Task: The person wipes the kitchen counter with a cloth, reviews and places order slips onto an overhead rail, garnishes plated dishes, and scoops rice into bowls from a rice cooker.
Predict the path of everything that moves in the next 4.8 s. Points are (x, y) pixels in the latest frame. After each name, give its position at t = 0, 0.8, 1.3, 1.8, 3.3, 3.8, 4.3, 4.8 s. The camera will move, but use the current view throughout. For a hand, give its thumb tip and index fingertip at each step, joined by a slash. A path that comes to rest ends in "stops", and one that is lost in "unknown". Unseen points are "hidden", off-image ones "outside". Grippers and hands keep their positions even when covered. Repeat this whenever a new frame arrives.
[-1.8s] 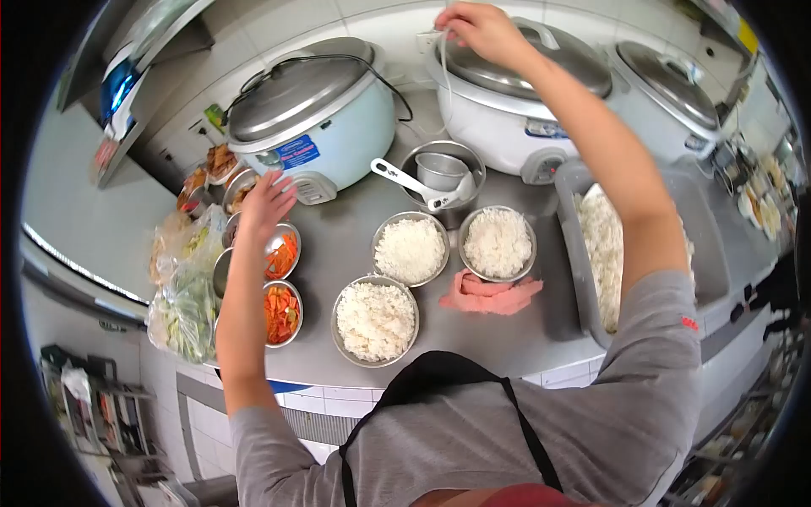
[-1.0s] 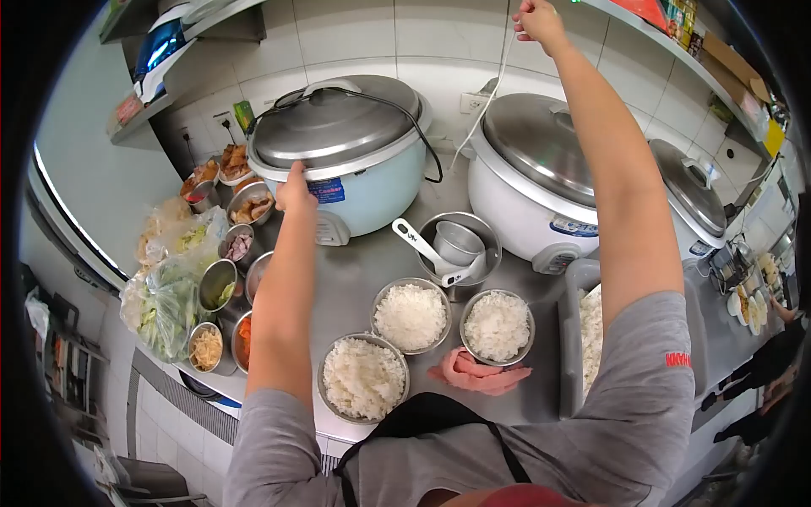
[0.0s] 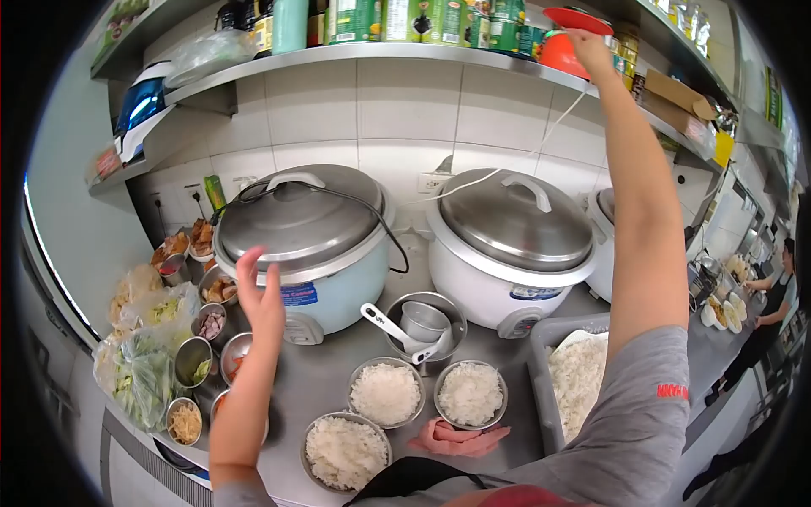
white power cord: (532, 152) (518, 137) (516, 142) hidden hidden hidden hidden hidden
steel pot holding scoops and a cup: (424, 330) (424, 330) (424, 330) (424, 330) (424, 330) (410, 320) (476, 359) (649, 321)
gray plastic tub of rice: (583, 378) (583, 378) (583, 378) (583, 378) (583, 378) (583, 378) (583, 378) (611, 395)
left hand: (272, 264)/(261, 247) (517, 59)/(512, 55) (516, 59)/(513, 53) (419, 242)/(395, 239) (282, 445)/(289, 454) (266, 465)/(270, 475) (319, 477)/(319, 485) (602, 466)/(600, 452)
right hand: (564, 28)/(566, 25) (549, 60)/(546, 64) (543, 62)/(541, 62) (572, 151)/(564, 141) (447, 321)/(457, 316) (438, 322)/(436, 325) (541, 356)/(534, 356) (682, 315)/(677, 317)

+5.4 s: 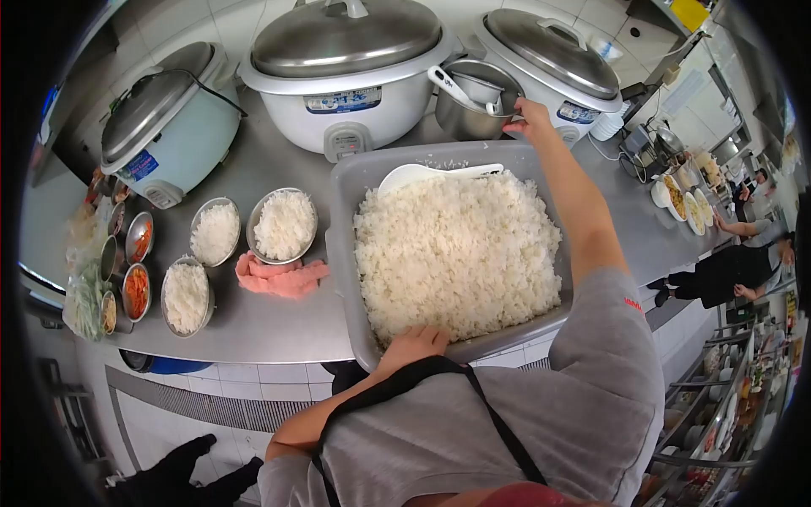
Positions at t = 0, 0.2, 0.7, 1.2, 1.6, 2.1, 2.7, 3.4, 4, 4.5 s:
steel pot holding scoops and a cup: (478, 101) (469, 114) (459, 117) stops
gray plastic tub of rice: (456, 253) (453, 252) (458, 237) stops
small steel bowl of rice: (283, 226) (283, 226) (283, 226) (283, 226) (283, 226) (283, 226) (275, 192) (129, 301) (135, 262) (300, 197)
pink cleaning cloth: (280, 276) (280, 276) (280, 276) (280, 276) (280, 276) (338, 331) (383, 218) (293, 93) (248, 184) (390, 349)
left hand: (446, 352)/(442, 343) (427, 349)/(419, 342) (392, 314)/(400, 304) (361, 315)/(366, 293) (179, 300)/(183, 299) (194, 201)/(190, 208) (252, 174)/(249, 182) (113, 306)/(118, 307) (117, 284)/(120, 288) (277, 191)/(281, 198)
right hand: (515, 98)/(513, 101) (501, 108)/(501, 112) (488, 146)/(494, 136) (499, 193)/(489, 170) (253, 286)/(249, 275) (305, 303)/(303, 299) (305, 213)/(331, 181) (267, 90)/(273, 84) (226, 195)/(223, 192) (348, 363)/(357, 348)

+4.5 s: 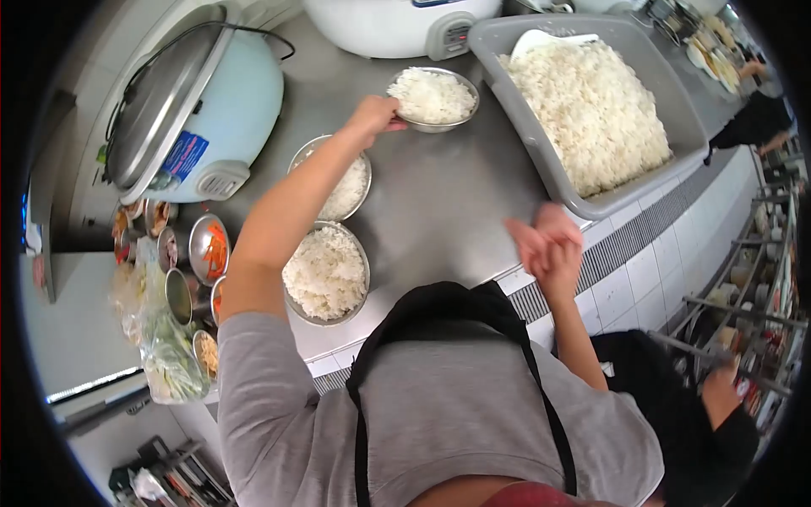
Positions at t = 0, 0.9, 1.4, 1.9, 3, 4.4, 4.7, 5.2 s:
small steel bowl of rice: (432, 98) (446, 106) stops
medium steel bowl of rice: (335, 180) (330, 177) (361, 99) stops
large steel bowl of rice: (324, 271) (324, 271) (323, 280) (286, 389) (395, 175) stops
pink cleaning cloth: (545, 234) (398, 180) (405, 163) (279, 177) (521, 228) (674, 119) (694, 133) (701, 118)
left hand: (400, 99)/(405, 107) (298, 330)/(309, 327) (312, 320)/(309, 308) (304, 427)/(294, 412) (389, 246)/(396, 239) (695, 144)/(701, 128) (714, 150)/(709, 152) (733, 127)/(736, 118)
right hand: (539, 256)/(548, 236) (365, 163)/(372, 161) (370, 172)/(380, 146) (265, 211)/(255, 203) (523, 243)/(528, 224) (698, 286)/(699, 288) (713, 225)/(713, 222) (719, 114)/(719, 105)

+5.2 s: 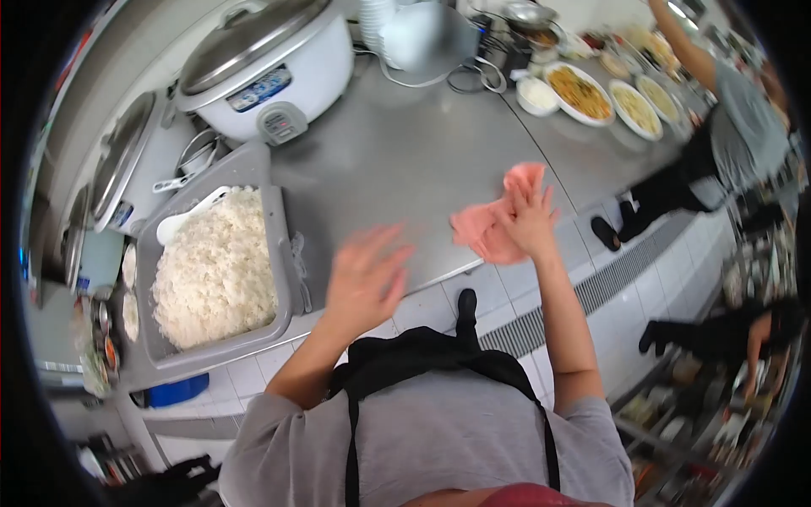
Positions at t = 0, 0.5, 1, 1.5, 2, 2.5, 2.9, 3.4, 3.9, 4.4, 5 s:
pink cleaning cloth: (499, 218) (353, 156) (362, 218) (336, 229) (334, 229) (334, 229) (334, 229) (334, 229) (330, 161) (325, 198) (325, 198)
steel rice cooker lid: (251, 38) (251, 38) (251, 38) (251, 38) (239, 45) (230, 7) (248, 44) (253, 38) stops
white rice paddle: (185, 217) (185, 217) (185, 217) (185, 217) (185, 217) (185, 217) (185, 217) (185, 217) (185, 217) (176, 227) (152, 247)
left hand: (398, 269)/(409, 244) (283, 259)/(264, 264) (282, 255)/(261, 258) (283, 265)/(262, 258) (254, 242)/(247, 248) (261, 244)/(254, 247) (258, 244)/(251, 248) (249, 244)/(251, 252) (253, 245)/(257, 256) (223, 341)/(215, 342) (155, 342)/(148, 342)
right hand: (495, 212)/(521, 187) (341, 125)/(332, 122) (323, 191)/(313, 201) (300, 197)/(290, 189) (225, 8)/(238, 1) outside (231, 10)/(242, 2) (232, 75)/(237, 74) (337, 175)/(325, 165) (197, 199)/(198, 199) (136, 239)/(137, 235)

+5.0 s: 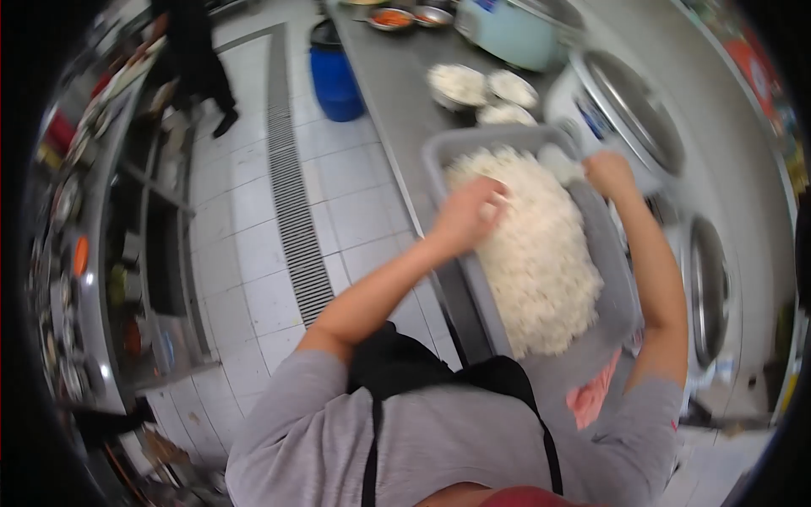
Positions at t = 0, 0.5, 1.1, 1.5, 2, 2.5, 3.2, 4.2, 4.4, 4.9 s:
pink cleaning cloth: (592, 393) (592, 393) (598, 398) (407, 428) (537, 401) (576, 479) (573, 482) outside outside outside
white rice paddle: (564, 166) (562, 185) (562, 185) (562, 185) (562, 185) (562, 185) hidden hidden hidden hidden
left hand: (498, 202)/(500, 191) (494, 212)/(492, 201) (507, 362)/(509, 348) (503, 428)/(507, 420) (531, 440)/(536, 437) (548, 450)/(555, 448) (602, 479)/(595, 483) outside outside unknown
right hand: (591, 166)/(592, 164) (643, 265)/(641, 259) (616, 411)/(624, 401) (444, 456)/(441, 438) (542, 420)/(544, 406) (584, 477)/(585, 476) outside outside outside outside

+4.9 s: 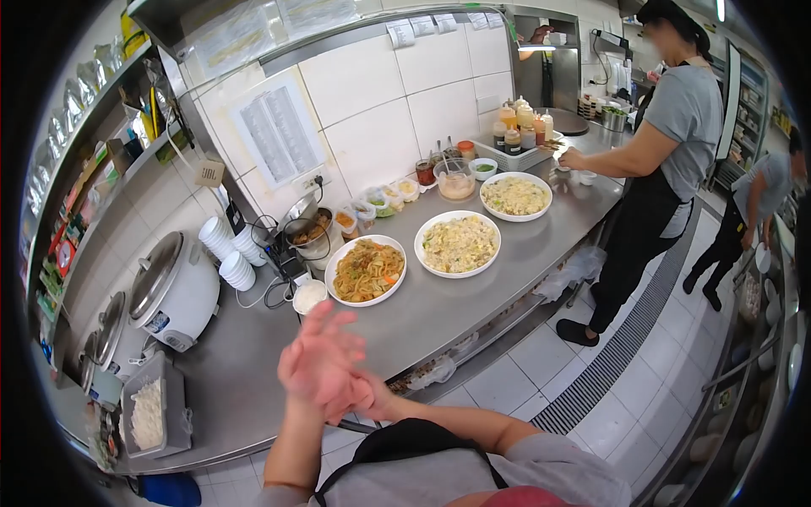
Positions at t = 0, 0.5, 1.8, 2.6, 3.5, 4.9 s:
pink cleaning cloth: (324, 374) (399, 350) (247, 380) (255, 379) hidden (250, 368)
left hand: (295, 344)/(328, 298) (362, 384)/(405, 364) (259, 344)/(261, 342) (283, 376)/(261, 366) unknown
right hand: (351, 364)/(329, 374) (439, 324)/(401, 319) (406, 382)/(404, 376) (420, 312)/(424, 311) (423, 319)/(425, 317) (472, 261)/(481, 264)

